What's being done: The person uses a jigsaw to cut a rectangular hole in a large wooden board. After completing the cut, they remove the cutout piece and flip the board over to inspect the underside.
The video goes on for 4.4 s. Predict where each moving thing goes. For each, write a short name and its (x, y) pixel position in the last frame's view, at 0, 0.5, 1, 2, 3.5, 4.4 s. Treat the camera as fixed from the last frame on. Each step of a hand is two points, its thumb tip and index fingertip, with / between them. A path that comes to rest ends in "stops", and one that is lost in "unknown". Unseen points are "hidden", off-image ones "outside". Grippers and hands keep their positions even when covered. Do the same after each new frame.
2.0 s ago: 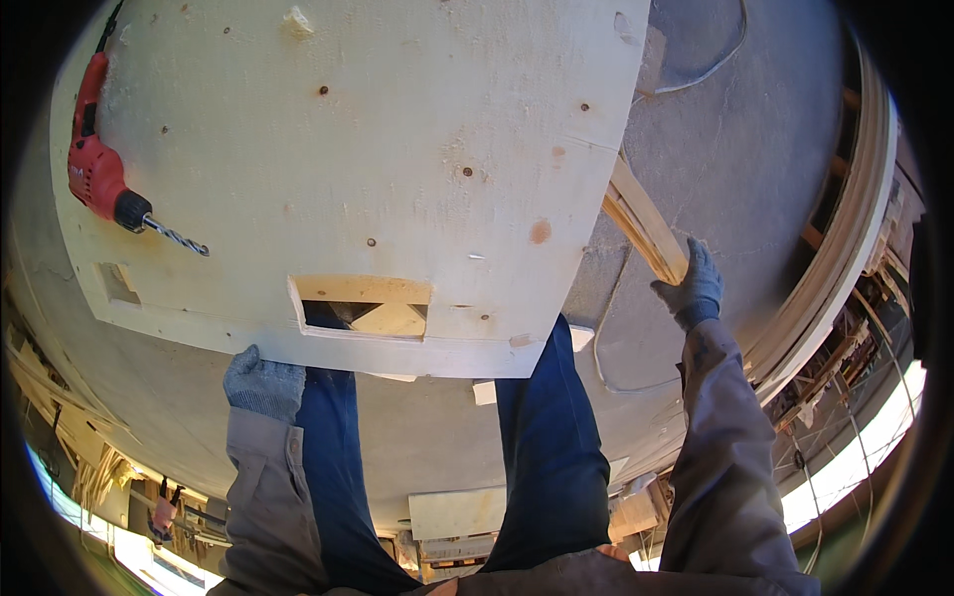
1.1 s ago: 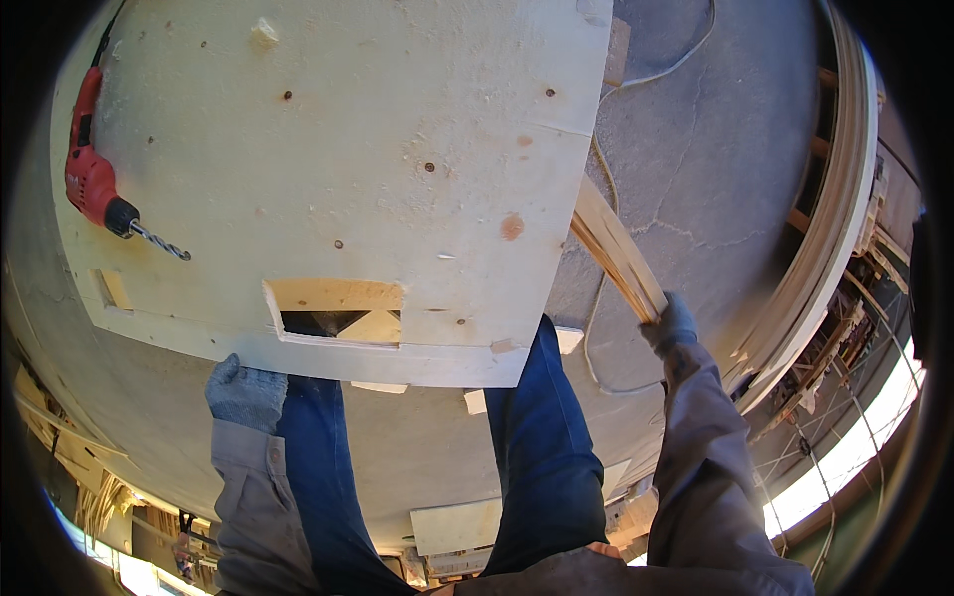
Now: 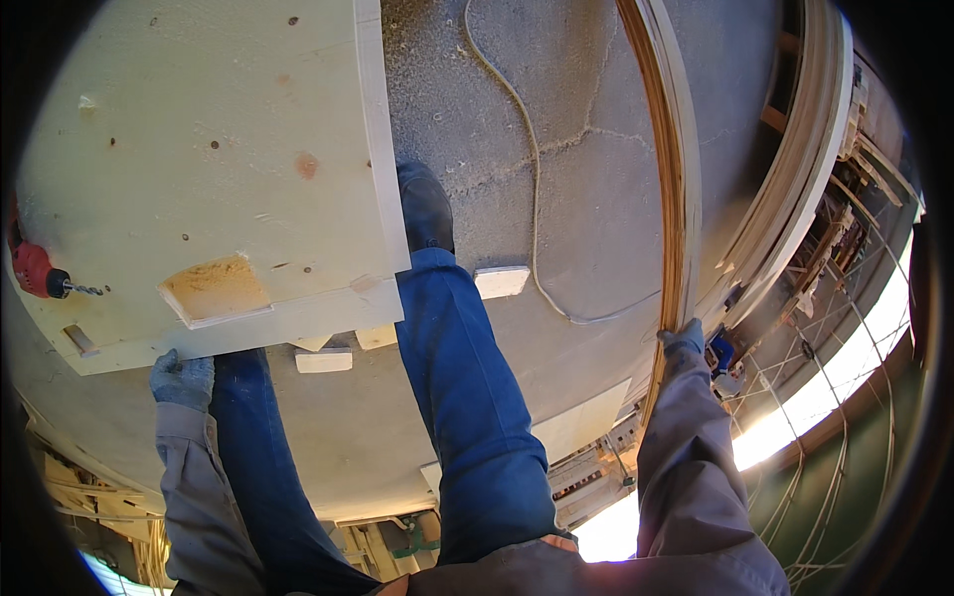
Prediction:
large plywood board with rectangular cutouts: (216, 149) (219, 167) (198, 182) (186, 181) (174, 209) (183, 215)
long wooden batten: (678, 186) (672, 99) stops
left hand: (172, 350)/(174, 330) (184, 346)/(187, 324) (197, 362)/(202, 342) (62, 360)/(66, 355) (69, 360)/(78, 359) (77, 363)/(84, 355)
right hand: (662, 334)/(684, 327) (644, 271)/(660, 261) (435, 163)/(448, 161) (449, 217)/(453, 216) (457, 220)/(459, 231) (451, 223)/(449, 244)

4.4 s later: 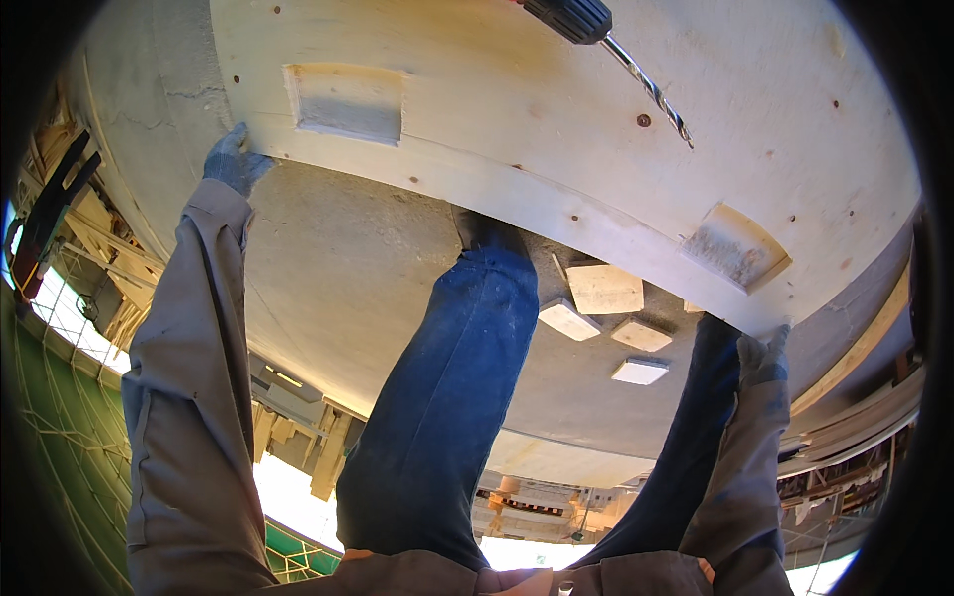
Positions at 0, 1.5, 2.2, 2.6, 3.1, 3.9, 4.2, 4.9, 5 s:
large plywood board with rectangular cutouts: (596, 97) (633, 147) (656, 85) hidden hidden hidden hidden hidden hidden
left hand: (242, 123)/(256, 121) (232, 132)/(243, 129) (248, 175)/(241, 178) (366, 338)/(353, 304) (459, 443)/(435, 388) (487, 526)/(458, 459) outside/(650, 588) unknown
right hand: (785, 325)/(761, 328) (782, 327)/(761, 331) (764, 320)/(745, 332) (780, 391)/(772, 377) (763, 502)/(758, 484) (747, 520)/(749, 496) (707, 525)/(702, 511) (748, 529)/(745, 519) (744, 536)/(740, 528)

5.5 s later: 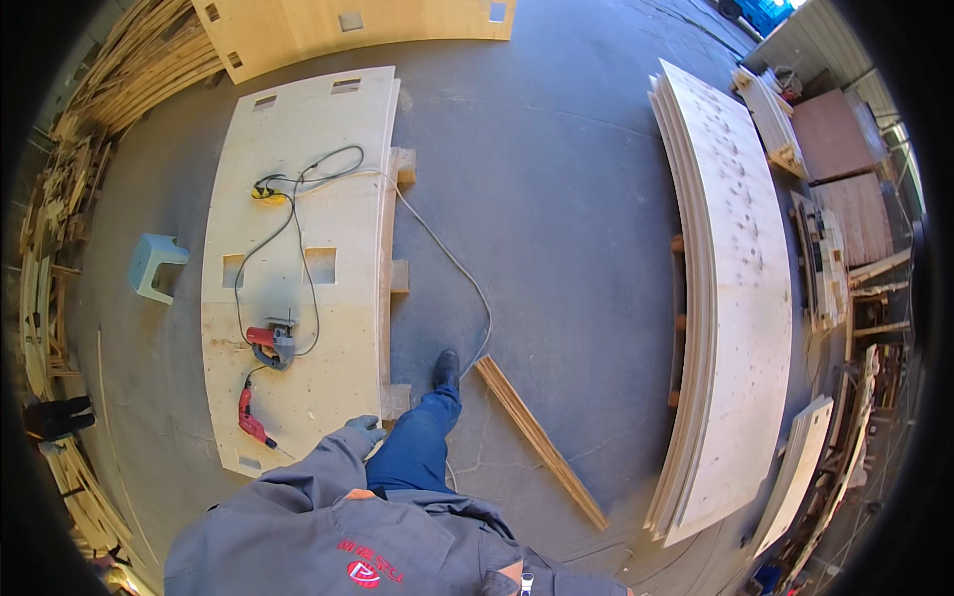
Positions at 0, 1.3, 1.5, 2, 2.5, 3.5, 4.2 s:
large plywood board with rectangular cutouts: (291, 268) (291, 268) (291, 268) (291, 268) (291, 268) (291, 268) (335, 132)
left hand: (381, 433)/(372, 420) (459, 244)/(458, 247) (456, 166)/(455, 172) (423, 142)/(416, 145) (440, 69)/(441, 83) (392, 11)/(395, 21) (376, 19)/(378, 23)
right hand: (538, 514)/(534, 517) (628, 106)/(631, 111) (629, 108)/(631, 116) (552, 29)/(555, 33) outside (354, 23)/(347, 36) (363, 90)/(359, 100)

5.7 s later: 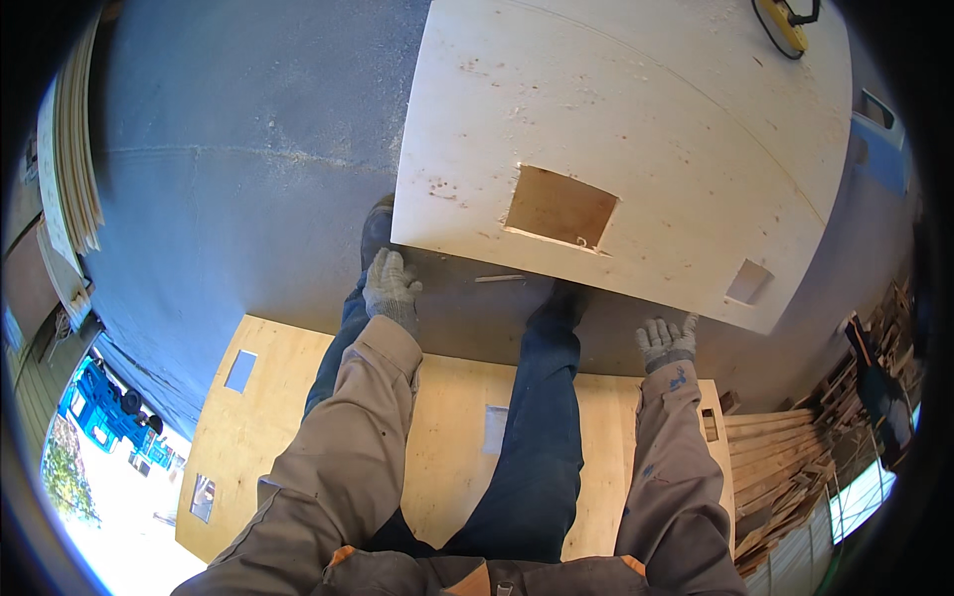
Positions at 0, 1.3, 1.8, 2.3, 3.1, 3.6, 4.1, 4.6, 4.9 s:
large plywood board with rectangular cutouts: (626, 134) (634, 17) outside outside outside (632, 35) (634, 103) (609, 156) (607, 171)
left hand: (402, 253)/(396, 248) (395, 253)/(400, 233) (399, 263)/(397, 240) (397, 262)/(395, 236) (399, 258)/(398, 235) (396, 243)/(398, 227) (446, 292)/(445, 270) (591, 284)/(593, 257) (608, 273)/(610, 250)

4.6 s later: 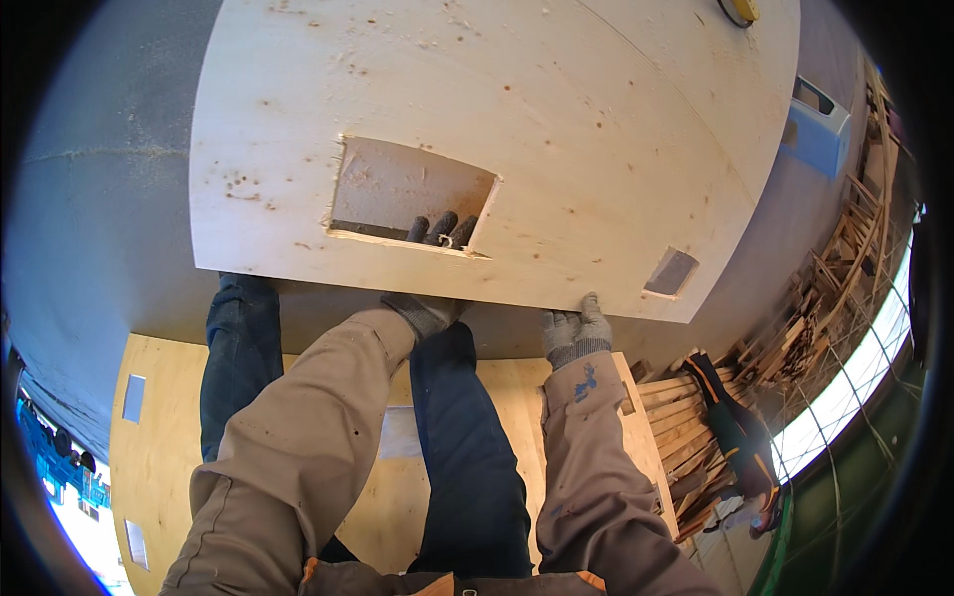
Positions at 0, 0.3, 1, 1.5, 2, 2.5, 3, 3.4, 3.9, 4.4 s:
large plywood board with rectangular cutouts: (499, 127) (497, 145) (501, 168) (517, 184) (508, 190) (499, 169) (500, 125) (500, 125) (523, 26) (530, 10)
left hand: (471, 284)/(473, 251) (494, 267)/(497, 239) (516, 261)/(518, 241) (524, 269)/(526, 252) (482, 358)/(482, 347) (394, 333)/(391, 318) (336, 328)/(326, 312) (236, 263)/(212, 237) (255, 225)/(255, 211) (262, 229)/(255, 214)
right hand: (595, 291)/(581, 288) (595, 294)/(579, 290) (592, 297)/(576, 292) (590, 299)/(571, 292) (586, 293)/(570, 287) (583, 284)/(570, 275) (578, 326)/(566, 331) (546, 306)/(546, 306) (436, 256)/(473, 219) (420, 249)/(452, 212)

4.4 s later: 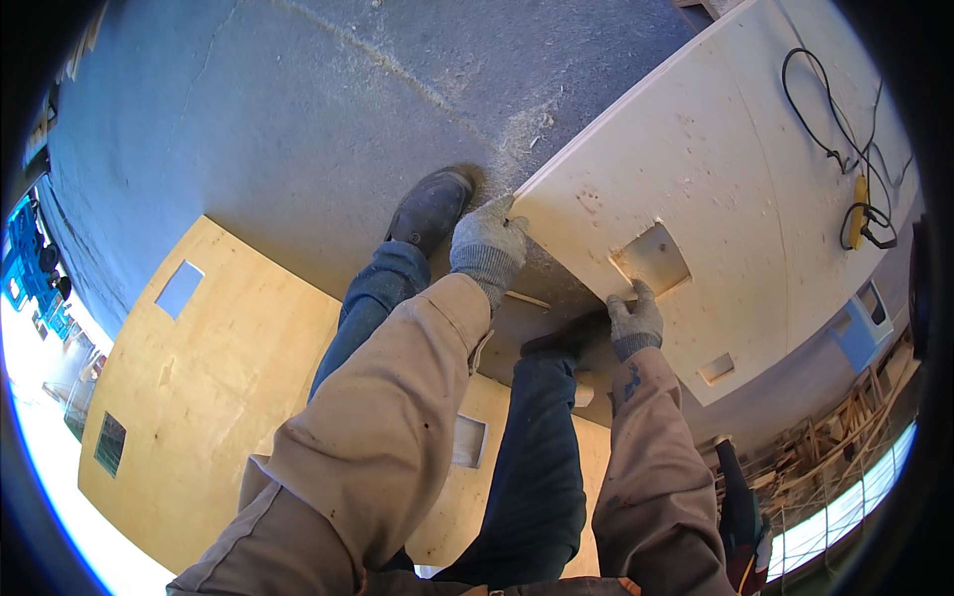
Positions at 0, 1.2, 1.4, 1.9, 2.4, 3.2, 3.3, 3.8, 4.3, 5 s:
large plywood board with rectangular cutouts: (738, 179) (677, 250) (701, 229) (818, 111) stops
left hand: (521, 224)/(507, 203) (474, 189)/(469, 178) (477, 193)/(471, 180) (353, 271)/(350, 250) (240, 341)/(241, 331) (166, 395)/(172, 351) (144, 385)/(152, 336) (112, 210)/(132, 165) unknown
right hand: (609, 300)/(634, 283) (661, 338)/(649, 337) (653, 341)/(640, 344) (621, 426)/(624, 416) (626, 519)/(646, 480) (587, 557)/(600, 522) (579, 553)/(584, 523) (576, 554)/(572, 525) unknown

